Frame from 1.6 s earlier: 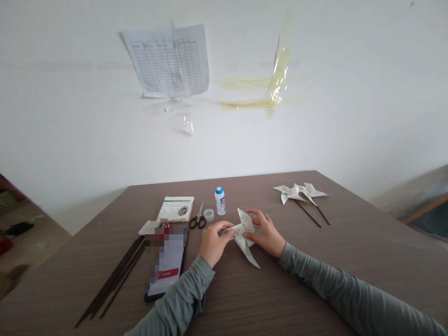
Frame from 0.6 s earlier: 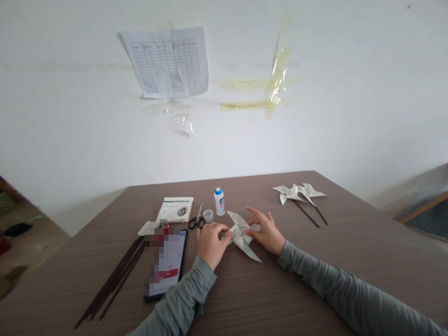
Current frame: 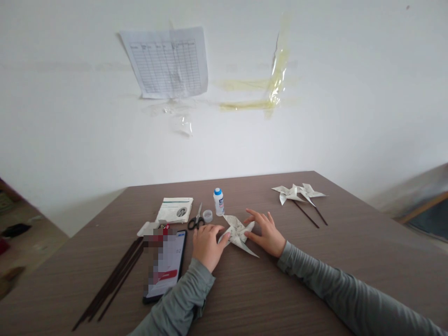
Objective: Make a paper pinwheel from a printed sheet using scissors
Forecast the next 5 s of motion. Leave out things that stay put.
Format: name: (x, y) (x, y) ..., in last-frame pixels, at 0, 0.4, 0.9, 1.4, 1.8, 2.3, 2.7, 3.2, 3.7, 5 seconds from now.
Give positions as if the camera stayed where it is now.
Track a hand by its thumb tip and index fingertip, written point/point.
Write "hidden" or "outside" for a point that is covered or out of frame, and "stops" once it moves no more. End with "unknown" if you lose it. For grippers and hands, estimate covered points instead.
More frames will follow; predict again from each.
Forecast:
thin dark brown stick: hidden hidden hidden hidden hidden hidden hidden hidden (218, 231) (211, 240)
left hand: (224, 233)/(224, 231) (220, 249)/(219, 234) (219, 251)/(218, 238) (182, 246)/(188, 244) (136, 251)/(140, 257) (140, 254)/(139, 263) (138, 256)/(136, 266) (174, 244)/(175, 250) (209, 237)/(212, 236) (202, 246)/(208, 250)
right hand: (246, 233)/(240, 212) (255, 232)/(248, 224) (258, 237)/(256, 242) (258, 237)/(256, 242) (258, 237)/(256, 243) (258, 237)/(257, 243) (258, 237)/(256, 243) (258, 237)/(257, 242) (257, 237)/(256, 242) (239, 236)/(240, 232)

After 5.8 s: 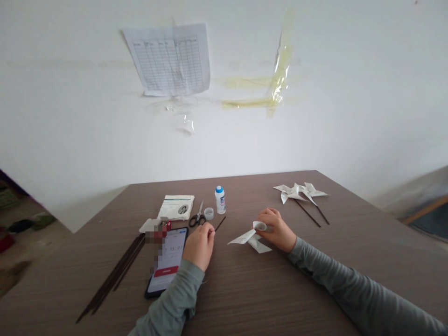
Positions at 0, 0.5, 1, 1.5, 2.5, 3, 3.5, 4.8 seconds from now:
thin dark brown stick: (216, 229) (219, 230) (229, 231) (233, 233) (234, 234) (234, 233) (235, 234) (231, 245)
left hand: (207, 233)/(214, 236) (211, 234)/(218, 237) (220, 234)/(226, 238) (223, 235)/(229, 239) (225, 237)/(232, 237) (225, 236)/(232, 236) (223, 239)/(230, 240) (223, 244)/(226, 245)
right hand: (252, 229)/(254, 232) (253, 230)/(250, 233) (251, 229)/(249, 232) (254, 227)/(248, 228) (253, 226)/(248, 226) (250, 226)/(244, 223) (248, 228)/(248, 227) (244, 240)/(248, 239)

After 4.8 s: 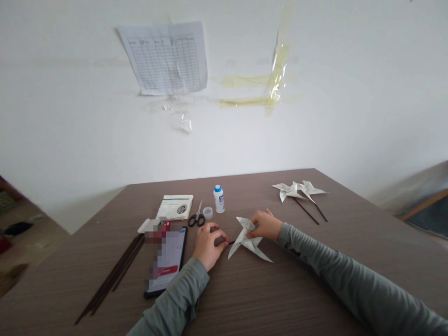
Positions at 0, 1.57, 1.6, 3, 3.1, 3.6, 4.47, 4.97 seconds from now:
left hand: (222, 243)/(226, 243) (226, 245)/(230, 243) (226, 244)/(230, 243) (225, 243)/(229, 241) (225, 243)/(229, 240) (224, 242)/(228, 240) (225, 243)/(228, 233) (223, 243)/(226, 233)

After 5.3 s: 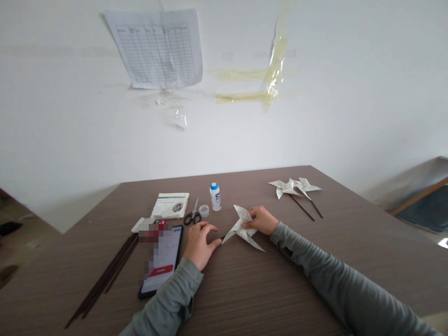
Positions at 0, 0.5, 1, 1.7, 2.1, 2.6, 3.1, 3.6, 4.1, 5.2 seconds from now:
white paper pinwheel: (243, 227) (247, 218) (245, 201) (252, 188) (251, 189) (251, 194) (249, 198) (258, 192) (271, 188) (277, 186)
thin dark brown stick: (223, 238) (226, 232) (231, 219) (245, 212) (248, 220) (262, 226) (264, 229) (265, 206) hidden hidden
white paper pinwheel on stick: (284, 188) (284, 188) (284, 188) (284, 188) (284, 188) (284, 188) (284, 188) (284, 188) (294, 184) (299, 183)
white paper pinwheel on stick: (305, 186) (305, 186) (305, 186) (305, 186) (305, 186) (305, 186) (305, 186) (305, 186) (311, 183) (314, 182)
left hand: (215, 241)/(218, 232) (211, 238)/(214, 240) (219, 233)/(219, 236) (237, 226)/(239, 229) (244, 230)/(246, 230) (237, 241)/(239, 230) (236, 243)/(238, 229) stops
right hand: (235, 224)/(244, 223) (243, 218)/(247, 215) (249, 206)/(251, 194) (246, 208)/(247, 210) (247, 209)/(249, 211) (255, 211)/(257, 211) (259, 218)/(254, 214) (270, 209)/(264, 207) (281, 202)/(277, 201) (279, 201)/(273, 200)

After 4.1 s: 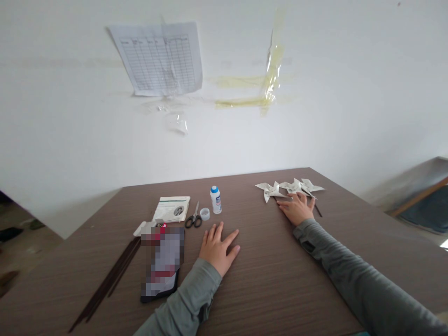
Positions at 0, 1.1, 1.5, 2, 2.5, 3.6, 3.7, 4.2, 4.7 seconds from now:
printed paper square with portrait: (171, 209) (171, 209) (171, 209) (171, 209) (175, 205) (177, 202) (179, 201) (189, 210) (207, 231)
left hand: (236, 246)/(237, 231) (235, 247)/(236, 231) (235, 247)/(236, 231) (226, 242)/(225, 227) (184, 218)/(182, 211) (178, 206)/(181, 209) (177, 203)/(180, 206) (191, 214)/(195, 221) (223, 243)/(226, 236)
right hand: (281, 205)/(276, 204) (278, 204)/(272, 203) (247, 230)/(239, 222) (247, 231)/(238, 223) (247, 232)/(239, 224) (252, 235)/(243, 229) stops

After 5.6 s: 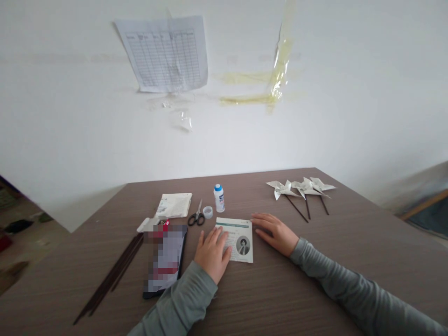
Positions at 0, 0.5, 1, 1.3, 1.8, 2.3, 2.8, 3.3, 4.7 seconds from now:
printed paper square with portrait: (233, 240) (240, 243) (240, 242) (241, 242) (240, 241) (241, 240) (241, 240) (239, 240) (238, 232)
left hand: (224, 246)/(229, 235) (232, 248)/(236, 232) (227, 248)/(226, 229) (227, 245)/(231, 227) (232, 249)/(235, 230) (234, 252)/(226, 228) (232, 253)/(235, 236) (229, 260)/(231, 239) (224, 238)/(231, 234)
right hand: (254, 230)/(245, 223) (242, 247)/(229, 230) (251, 238)/(243, 220) (251, 237)/(240, 219) (241, 251)/(231, 230) (244, 252)/(244, 219) (247, 257)/(239, 230) (252, 255)/(244, 237) (252, 232)/(243, 228)

